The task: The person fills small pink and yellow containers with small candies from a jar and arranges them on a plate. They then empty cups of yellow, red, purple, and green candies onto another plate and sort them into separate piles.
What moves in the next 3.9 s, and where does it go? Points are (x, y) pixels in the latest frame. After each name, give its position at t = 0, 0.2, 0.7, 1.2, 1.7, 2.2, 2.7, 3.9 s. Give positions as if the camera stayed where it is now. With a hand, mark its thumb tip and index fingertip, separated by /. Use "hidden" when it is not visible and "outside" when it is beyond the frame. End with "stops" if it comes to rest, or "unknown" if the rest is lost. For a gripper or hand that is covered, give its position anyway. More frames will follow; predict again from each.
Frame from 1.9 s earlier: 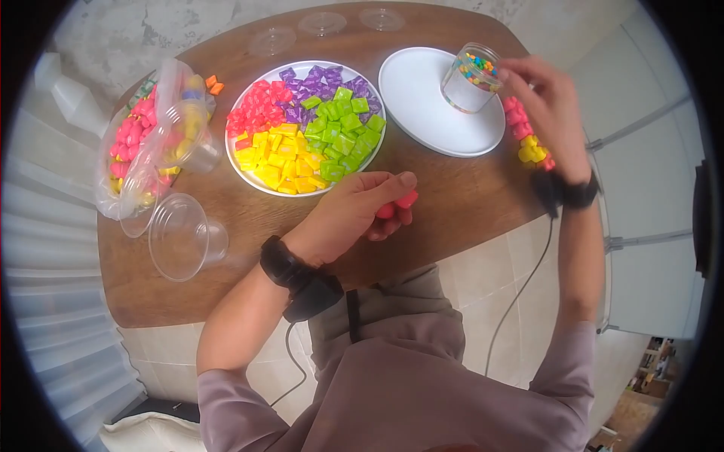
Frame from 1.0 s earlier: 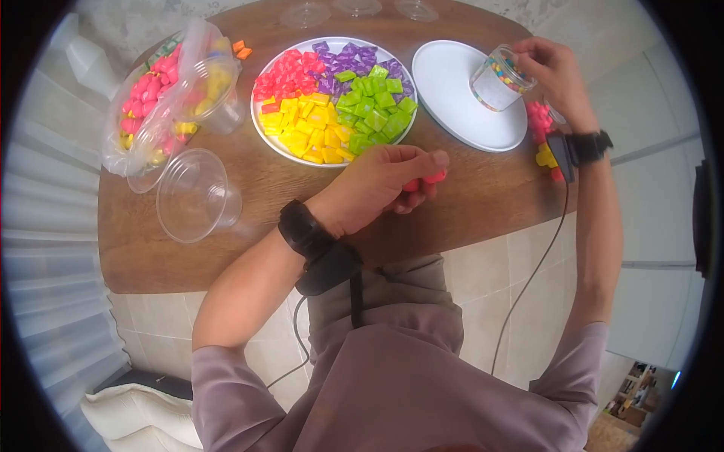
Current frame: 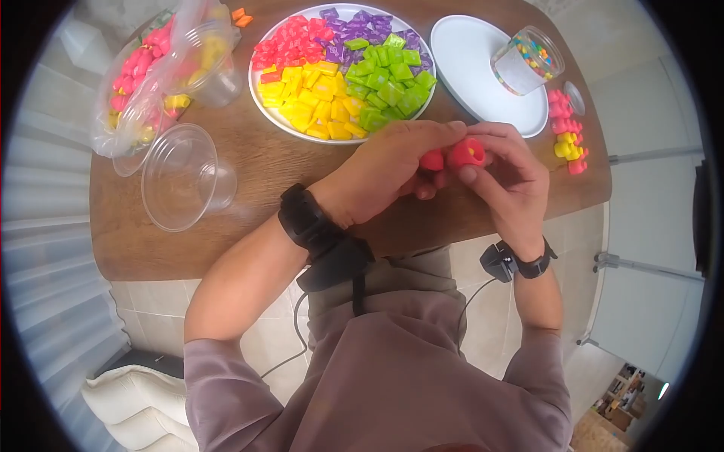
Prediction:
pink container body: (466, 154) (465, 180) (464, 178) (463, 177) (462, 176) (527, 170) (556, 142) (556, 142)
pink container cap: (431, 160) (432, 139) (443, 151) (453, 162) (463, 173) (535, 167) (558, 139) (558, 139)
small yellow candy: (471, 150) (467, 180) hidden hidden hidden hidden hidden hidden
left hand: (453, 127)/(467, 150) (445, 139)/(461, 142) (462, 182)/(490, 159) (456, 183)/(471, 152) (451, 182)/(464, 153) (460, 207)/(460, 153) (454, 210)/(457, 158) (375, 388)/(375, 390)
right hand: (458, 173)/(467, 141) (458, 194)/(473, 167) (450, 195)/(460, 177) (455, 196)/(465, 173) (454, 195)/(464, 172) (520, 179)/(533, 167) (541, 170)/(555, 157) (540, 178)/(538, 172)

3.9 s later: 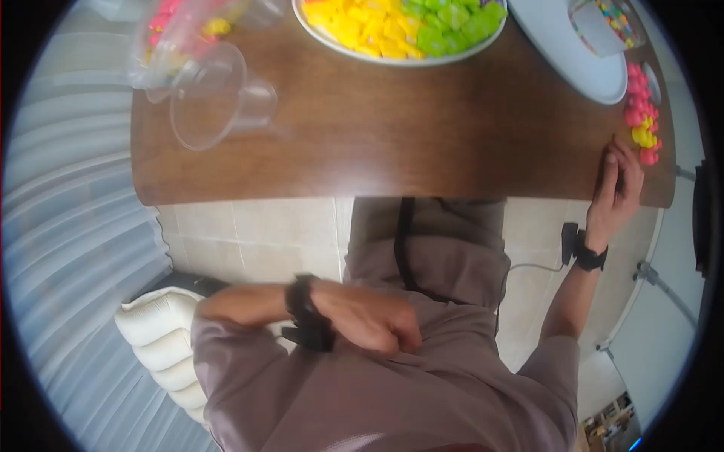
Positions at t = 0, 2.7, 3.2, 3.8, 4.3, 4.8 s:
right hand: (612, 154)/(610, 147) (615, 154)/(614, 144) (615, 153)/(615, 143) (614, 155)/(615, 144) (358, 344)/(308, 285) (338, 439)/(315, 432)

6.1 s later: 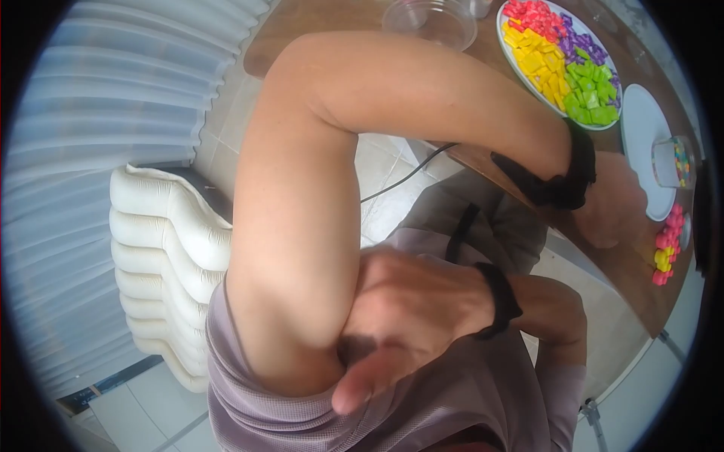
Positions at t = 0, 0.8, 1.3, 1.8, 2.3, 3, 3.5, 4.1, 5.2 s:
left hand: (612, 236)/(605, 227) (583, 238)/(578, 228) (591, 211)/(585, 197) (566, 213)/(561, 199) (573, 234)/(568, 217) (631, 222)/(622, 200) (641, 189)/(631, 176) (634, 199)/(629, 188) (616, 107)/(619, 70)
right hand: (344, 412)/(364, 332) (358, 398)/(365, 369) (355, 423)/(338, 390) outside/(466, 429) outside/(411, 448) (322, 305)/(334, 187) (257, 297)/(254, 235) (401, 302)/(404, 288) (668, 136)/(658, 122)

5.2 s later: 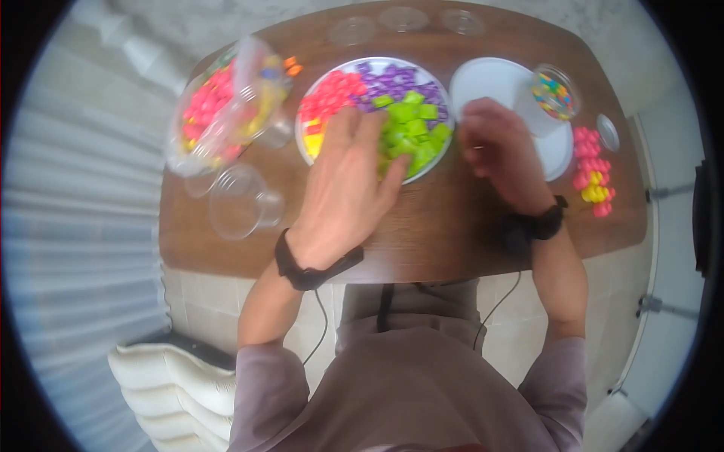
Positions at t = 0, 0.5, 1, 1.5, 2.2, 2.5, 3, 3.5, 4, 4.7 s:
clear plastic cup: (244, 202) (244, 202) (244, 202) (274, 217) (385, 242) (372, 240) (367, 239) (379, 233) (380, 233) (385, 235)
bunch of green wrapped candies: hidden hidden hidden hidden (389, 126) (373, 103) (362, 242) (374, 232) (378, 230) (382, 238)
bunch of green wrapped candies: hidden hidden hidden hidden hidden hidden (411, 104) (411, 104) (406, 112) (377, 226)
left hand: (398, 157)/(386, 121) (333, 202)/(306, 149) (269, 224)/(199, 212) (300, 227)/(242, 200) (408, 260)/(355, 208) (397, 259)/(342, 208) (395, 258)/(335, 209) (406, 252)/(351, 206) (408, 250)/(360, 207) (413, 252)/(365, 206)
right hand: (472, 120)/(459, 114) (447, 147)/(441, 133) (417, 160)/(416, 113) (378, 172)/(389, 129) (380, 137)/(388, 123) (354, 116)/(370, 112) (345, 245)/(337, 235) (418, 97)/(398, 89) (412, 107)/(393, 101) (396, 210)/(367, 199)

